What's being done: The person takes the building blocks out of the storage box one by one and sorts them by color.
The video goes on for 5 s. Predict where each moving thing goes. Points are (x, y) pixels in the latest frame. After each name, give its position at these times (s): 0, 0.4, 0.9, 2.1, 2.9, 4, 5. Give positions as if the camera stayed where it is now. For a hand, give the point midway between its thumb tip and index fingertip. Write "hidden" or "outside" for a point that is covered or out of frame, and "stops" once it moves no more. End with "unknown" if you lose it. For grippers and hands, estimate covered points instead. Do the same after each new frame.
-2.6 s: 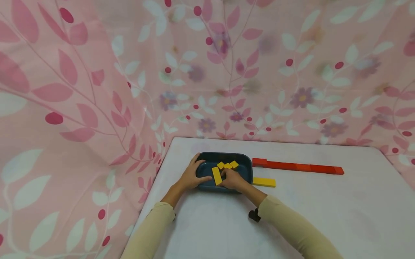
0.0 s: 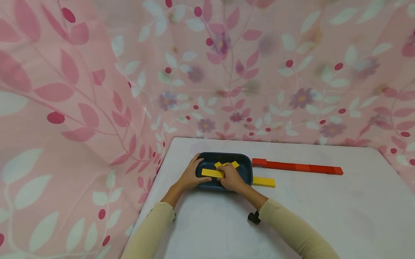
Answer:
long yellow block: (213, 173) (214, 173) (225, 168) (260, 170) (288, 181) (285, 183) (287, 185)
right hand: (215, 176) (216, 175) (228, 170) (265, 174) (292, 185) (289, 188) (291, 180)

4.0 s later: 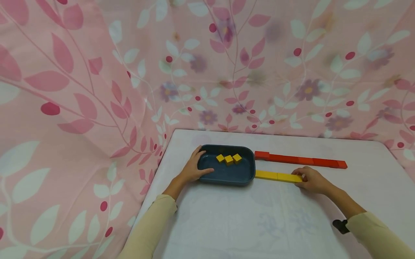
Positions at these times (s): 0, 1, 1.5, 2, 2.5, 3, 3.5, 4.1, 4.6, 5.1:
small yellow cube: (229, 159) (229, 159) (229, 159) (229, 159) (229, 159) (229, 159) (229, 160) (227, 166) (227, 168) (225, 169)
right hand: (292, 182) (294, 174) (263, 164) (238, 162) (226, 162) (222, 161) (222, 160) (221, 169) (221, 172) (219, 172)

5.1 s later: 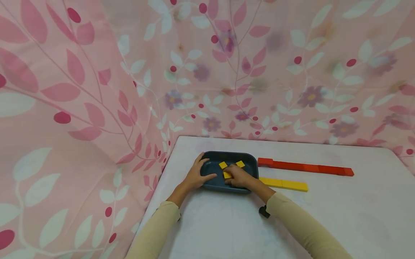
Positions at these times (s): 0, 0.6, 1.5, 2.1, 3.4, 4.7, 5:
small yellow cube: (228, 175) (227, 174) (245, 170) (275, 178) (317, 186) (312, 184) (311, 184)
right hand: (222, 178) (222, 177) (239, 174) (270, 183) (310, 189) (305, 189) (304, 188)

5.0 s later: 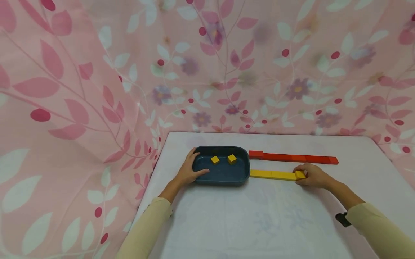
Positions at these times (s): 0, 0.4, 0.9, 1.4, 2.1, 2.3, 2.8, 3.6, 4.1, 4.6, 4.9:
small yellow cube: (232, 158) (232, 158) (232, 158) (232, 158) (232, 158) (230, 160) (225, 166) (223, 161) (240, 153) (269, 153) (284, 156)
right hand: (293, 179) (295, 178) (292, 169) (253, 157) (226, 161) (224, 163) (220, 169) (219, 165) (237, 157) (267, 156) (281, 159)

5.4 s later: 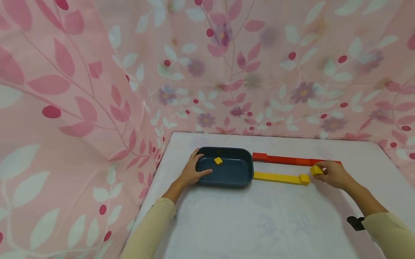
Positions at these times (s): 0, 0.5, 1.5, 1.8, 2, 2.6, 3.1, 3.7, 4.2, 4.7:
small yellow cube: (317, 170) (315, 179) stops
small yellow block: (218, 160) (218, 160) (218, 160) (218, 160) (218, 160) (218, 160) (220, 166) (225, 166) (260, 163) (325, 171)
right hand: (313, 173) (311, 183) (309, 183) (311, 172) (291, 164) (218, 164) (215, 168) (221, 169) (256, 166) (319, 175)

